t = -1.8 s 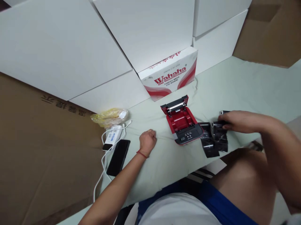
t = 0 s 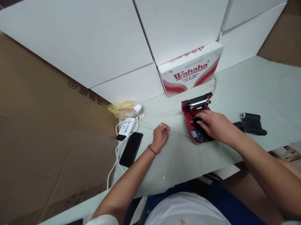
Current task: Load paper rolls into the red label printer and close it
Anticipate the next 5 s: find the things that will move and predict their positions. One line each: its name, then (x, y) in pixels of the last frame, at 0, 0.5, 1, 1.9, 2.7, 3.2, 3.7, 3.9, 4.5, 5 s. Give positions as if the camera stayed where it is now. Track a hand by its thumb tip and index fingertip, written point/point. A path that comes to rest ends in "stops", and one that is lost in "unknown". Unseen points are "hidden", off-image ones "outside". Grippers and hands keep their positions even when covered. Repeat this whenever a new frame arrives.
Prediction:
red and black label printer: (198, 121) (202, 124) (202, 126) (198, 121) stops
black paper roll with white core: (239, 127) (239, 127) (239, 127) (239, 127) (239, 127) (240, 129) (241, 130) (208, 123) (197, 122) (200, 121)
black paper roll with white core: (198, 120) (201, 121) (201, 121) (201, 121) (215, 124) (223, 126) stops
left hand: (164, 130)/(169, 131) (182, 119)/(193, 105) (186, 135)/(201, 128) (194, 133)/(185, 119) (161, 136)/(164, 137) (165, 132)/(162, 139) (164, 134)/(162, 139) (164, 134)/(162, 139) (164, 134)/(164, 139) (183, 107)/(186, 97)
right hand: (199, 123)/(195, 120) (209, 149)/(203, 138) (213, 149)/(204, 140) (209, 133)/(203, 128) unknown

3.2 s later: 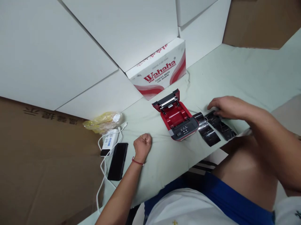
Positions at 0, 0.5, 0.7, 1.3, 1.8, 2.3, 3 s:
black paper roll with white core: (214, 117) (211, 119) (181, 119) (173, 120) stops
left hand: (149, 135)/(145, 143) (148, 138)/(146, 143) (148, 138)/(147, 143) (149, 138)/(148, 143) (149, 110)/(153, 99) (158, 131)/(170, 120) (170, 130)/(156, 115)
right hand: (216, 112)/(208, 110) (211, 120)/(204, 114) (184, 118)/(179, 114) (173, 119)/(168, 116) (185, 141)/(177, 133) (190, 140)/(179, 133) (190, 141)/(178, 133)

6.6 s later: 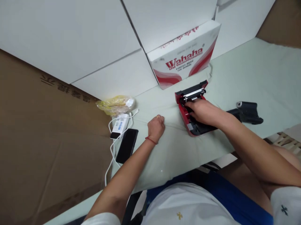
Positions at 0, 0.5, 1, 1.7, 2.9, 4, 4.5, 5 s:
black paper roll with white core: (233, 114) (233, 114) (233, 114) (233, 114) (233, 114) (233, 114) (236, 118) (227, 120)
black paper roll with white core: (193, 113) (195, 109) hidden hidden (195, 111) (223, 118) (220, 116) (220, 116)
left hand: (159, 122)/(163, 125) (172, 93)/(181, 89) (195, 128)/(200, 118) (191, 124)/(173, 106) (166, 134)/(170, 137) (169, 129)/(167, 136) (164, 132)/(167, 131) (165, 135)/(169, 137)
right hand: (191, 111)/(186, 108) (206, 139)/(201, 127) (212, 138)/(202, 128) (212, 140)/(204, 128) (203, 107)/(194, 106) (224, 119)/(217, 117) (236, 114)/(224, 113) (232, 120)/(224, 116)

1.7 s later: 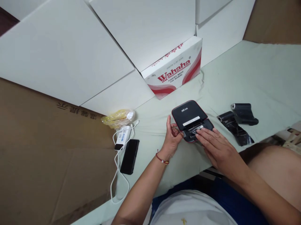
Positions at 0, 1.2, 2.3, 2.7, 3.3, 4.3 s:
black paper roll with white core: (227, 119) (227, 119) (227, 119) (230, 121) (213, 126) (187, 118)
black paper roll with white core: hidden (186, 119) (215, 123) (213, 121) stops
left hand: (185, 131)/(168, 115) (163, 142)/(166, 145) (168, 137)/(165, 144) (162, 140)/(164, 140) (164, 143)/(167, 145) (160, 133)/(164, 133)
right hand: (206, 146)/(194, 135) (194, 114)/(187, 114) (218, 123)/(212, 122) (230, 117)/(219, 116) (218, 126)/(211, 122) (194, 139)/(188, 134)

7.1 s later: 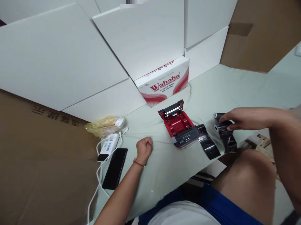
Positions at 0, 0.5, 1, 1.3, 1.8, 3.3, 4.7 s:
black paper roll with white core: (205, 134) (221, 140) stops
black paper roll with white core: (202, 132) (202, 128) (193, 125) (186, 123) hidden hidden (188, 122)
left hand: (148, 145)/(150, 146) (151, 137)/(151, 141) (152, 138)/(152, 144) (151, 139)/(152, 143) (151, 139)/(152, 143) (174, 139)/(161, 121) (156, 146)/(158, 147)

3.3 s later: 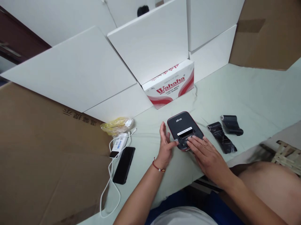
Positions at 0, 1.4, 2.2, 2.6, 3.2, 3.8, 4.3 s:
black paper roll with white core: (215, 129) (215, 129) (221, 133) (232, 132) (181, 128) (181, 130) (183, 128)
black paper roll with white core: hidden (190, 125) (207, 132) stops
left hand: (177, 141)/(165, 123) (160, 147)/(162, 148) (160, 146)/(162, 148) (161, 147)/(163, 148) (161, 147)/(163, 148) (160, 146)/(163, 147) (157, 116)/(169, 114)
right hand: (198, 154)/(186, 142) (197, 127)/(191, 125) (221, 126)/(210, 122) (232, 134)/(220, 131) (183, 125)/(178, 125) (185, 134)/(177, 133) (194, 153)/(185, 141)

